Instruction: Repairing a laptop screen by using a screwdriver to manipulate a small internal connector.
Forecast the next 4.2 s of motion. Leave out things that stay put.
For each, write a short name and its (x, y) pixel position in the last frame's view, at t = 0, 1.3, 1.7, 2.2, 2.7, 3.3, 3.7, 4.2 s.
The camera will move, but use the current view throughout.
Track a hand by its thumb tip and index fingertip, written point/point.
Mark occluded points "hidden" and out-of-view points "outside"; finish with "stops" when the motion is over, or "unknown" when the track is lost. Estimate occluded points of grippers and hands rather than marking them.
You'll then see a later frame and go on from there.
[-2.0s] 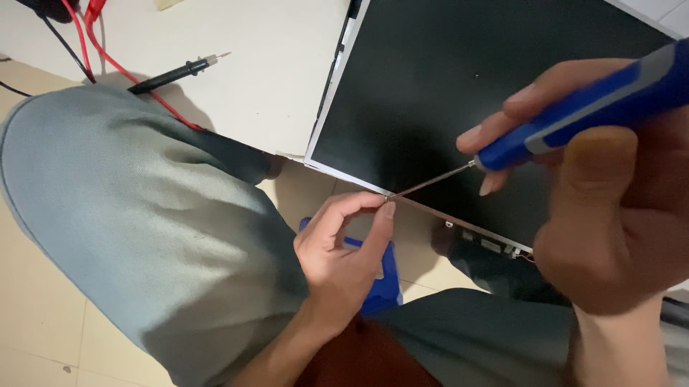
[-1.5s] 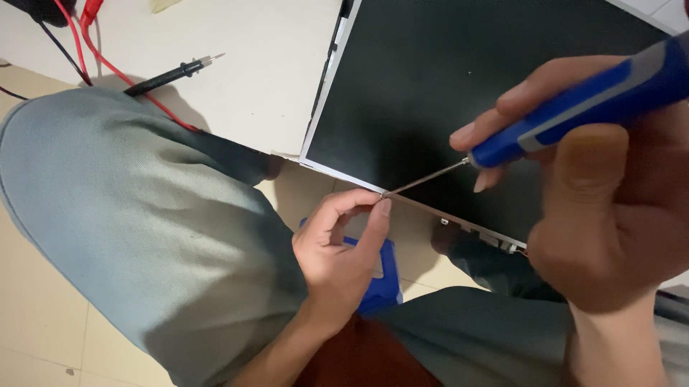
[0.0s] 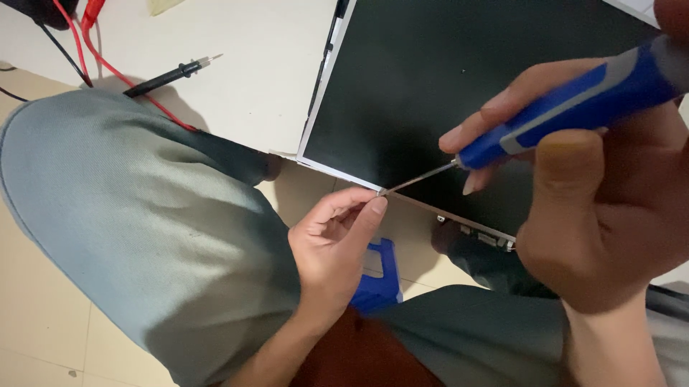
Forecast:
blue and grey screwdriver: (544, 118) (529, 184) (571, 135) (627, 146) (590, 242) (479, 355) (516, 299) (515, 305)
left hand: (379, 204)/(377, 196) (380, 211)/(377, 199) (380, 214)/(378, 207) (393, 227)/(393, 220) (385, 268)/(395, 255) (429, 317)/(426, 326) (425, 260)/(435, 262) (441, 271)/(451, 267)
right hand: (549, 128)/(513, 94) (516, 199)/(612, 112) (605, 124)/outside outside (524, 238)/(535, 217) (444, 333)/(424, 314) (470, 267)/(467, 270) (466, 261)/(466, 263)

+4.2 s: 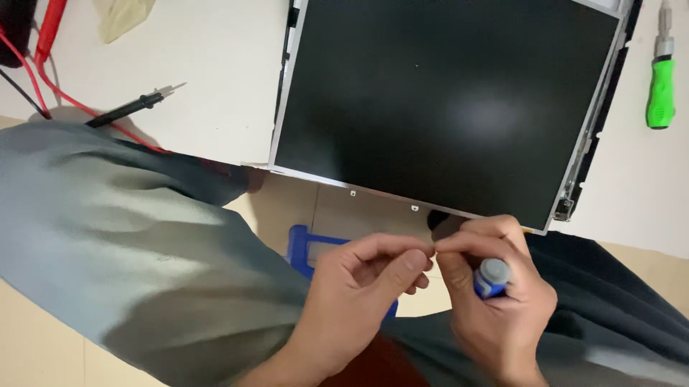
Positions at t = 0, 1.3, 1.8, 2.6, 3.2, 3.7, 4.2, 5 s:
blue and grey screwdriver: (490, 281) (453, 329) (462, 265) (442, 241) (434, 242) (426, 259) (417, 258) (451, 265)
left hand: (419, 258)/(429, 253) (402, 277)/(403, 289) (400, 250)/(419, 240) (399, 238)/(417, 215) (401, 234)/(416, 214) (396, 227)/(413, 211) stops
right hand: (441, 244)/(442, 247) (416, 296)/(417, 287) (426, 253)/(430, 249) (431, 229)/(420, 225) (419, 236)/(416, 215) (415, 250)/(410, 213) (408, 247)/(408, 217) (428, 223)/(422, 219)

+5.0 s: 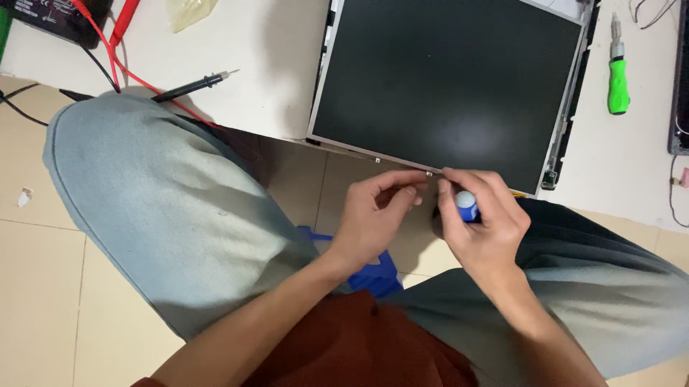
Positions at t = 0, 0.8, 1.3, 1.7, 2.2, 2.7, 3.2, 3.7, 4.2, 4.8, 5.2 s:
blue and grey screwdriver: (466, 210) (567, 181) (603, 170) (623, 174) (592, 194) (474, 280) (428, 273) (403, 215) (383, 179) (384, 178) (378, 183)
tiny metal screw: (430, 56) hidden hidden (430, 53) (423, 141) (415, 236) (397, 229) hidden hidden hidden hidden
right hand: (445, 179)/(442, 173) (536, 143)/(537, 142) (571, 133)/(571, 129) (593, 138)/(589, 133) (559, 158)/(555, 152) (438, 244)/(441, 236) (410, 247)/(405, 237) (384, 207)/(382, 202) (382, 166)/(377, 162) (379, 180)/(376, 158) (377, 180)/(372, 159)

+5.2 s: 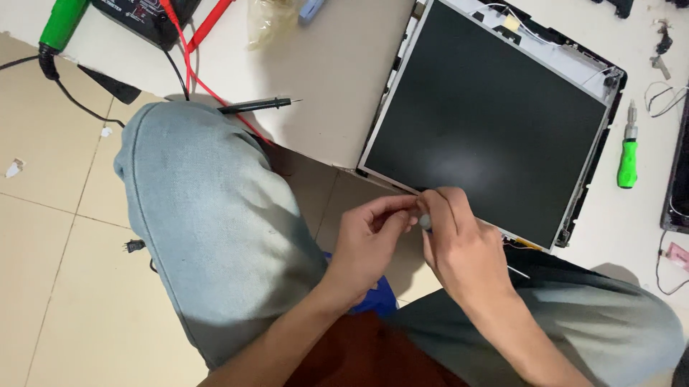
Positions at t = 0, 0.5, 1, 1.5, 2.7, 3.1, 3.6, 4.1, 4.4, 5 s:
blue and grey screwdriver: (426, 224) (420, 237) (425, 248) (427, 253) (523, 317) (520, 296) (523, 289) (530, 284) (532, 281) (532, 275)
narrow inverter circuit board: (483, 237) (483, 237) (483, 237) (483, 237) (477, 256) (483, 244) (487, 238) (492, 233) (492, 232) (489, 227)
left hand: (406, 212)/(421, 197) (407, 212)/(423, 198) (407, 212)/(425, 200) (406, 211)/(423, 199) (465, 252)/(472, 255) (464, 240)/(476, 237) (468, 232)/(479, 244) (473, 229)/(485, 239) (475, 227)/(487, 237) (471, 223)/(480, 233)
right hand: (425, 221)/(423, 200) (418, 223)/(420, 201) (425, 226)/(418, 203) (423, 227)/(419, 205) (518, 282)/(507, 270) (517, 262)/(507, 263) (521, 257)/(521, 262) (529, 250)/(514, 260) (529, 249)/(517, 264) (527, 243)/(514, 255)

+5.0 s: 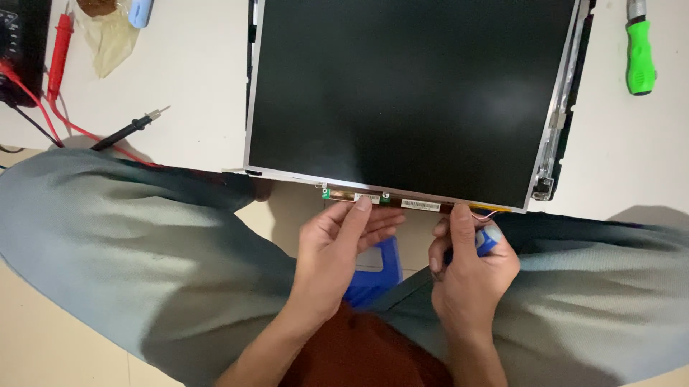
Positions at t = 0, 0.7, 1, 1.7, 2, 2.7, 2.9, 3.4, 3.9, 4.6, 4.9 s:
blue and grey screwdriver: (472, 247) (470, 249) (471, 249) (467, 247) (465, 248) (468, 246) (477, 264) (587, 216) (384, 148) (372, 151) (336, 157)
narrow inverter circuit board: (389, 200) (388, 199) (387, 199) (377, 201) (373, 200) (374, 200) (371, 201) (348, 205) (331, 203) stops
left hand: (367, 200)/(391, 207) (366, 199)/(387, 206) (364, 199)/(384, 205) (362, 198)/(387, 201) (361, 197)/(384, 200) (362, 197)/(378, 203) (362, 196)/(382, 199) (355, 192)/(371, 206) (347, 196)/(368, 200) stops
right hand: (461, 206)/(449, 225) (460, 206)/(452, 227) (460, 205)/(450, 225) (459, 207)/(451, 235) (455, 207)/(451, 239) (457, 209)/(452, 231) (470, 222)/(453, 232) (656, 194)/(629, 170) (386, 132)/(393, 128) (380, 123)/(399, 104) (338, 131)/(375, 86)

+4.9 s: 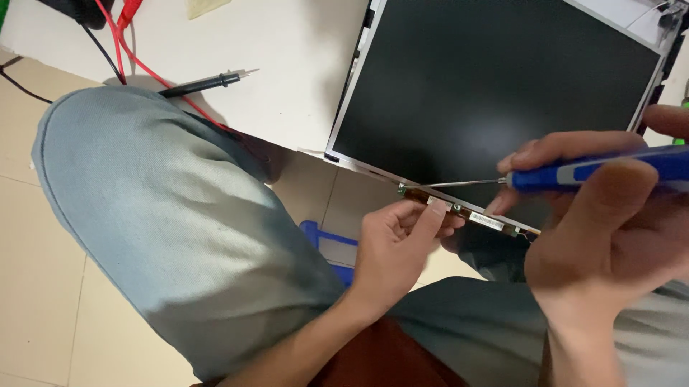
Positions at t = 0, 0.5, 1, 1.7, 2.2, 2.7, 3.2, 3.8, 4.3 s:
blue and grey screwdriver: (560, 177) (551, 175) (548, 190) (516, 298) (539, 280) (499, 311) (526, 167) (509, 175) (519, 191)
left hand: (441, 204)/(455, 214) (440, 205)/(456, 215) (440, 204)/(453, 212) (438, 205)/(445, 230) (436, 209)/(448, 218) (438, 205)/(453, 222) (440, 205)/(454, 214) (444, 207)/(456, 220) (445, 211)/(459, 221)
right hand: (623, 159)/(624, 119) (609, 152)/(620, 121) (573, 192)/(594, 140) (502, 297)/(476, 264) (510, 281)/(482, 264) (497, 353)/(507, 319) (460, 155)/(613, 106) (497, 190)/(561, 131) (539, 211)/(580, 129)

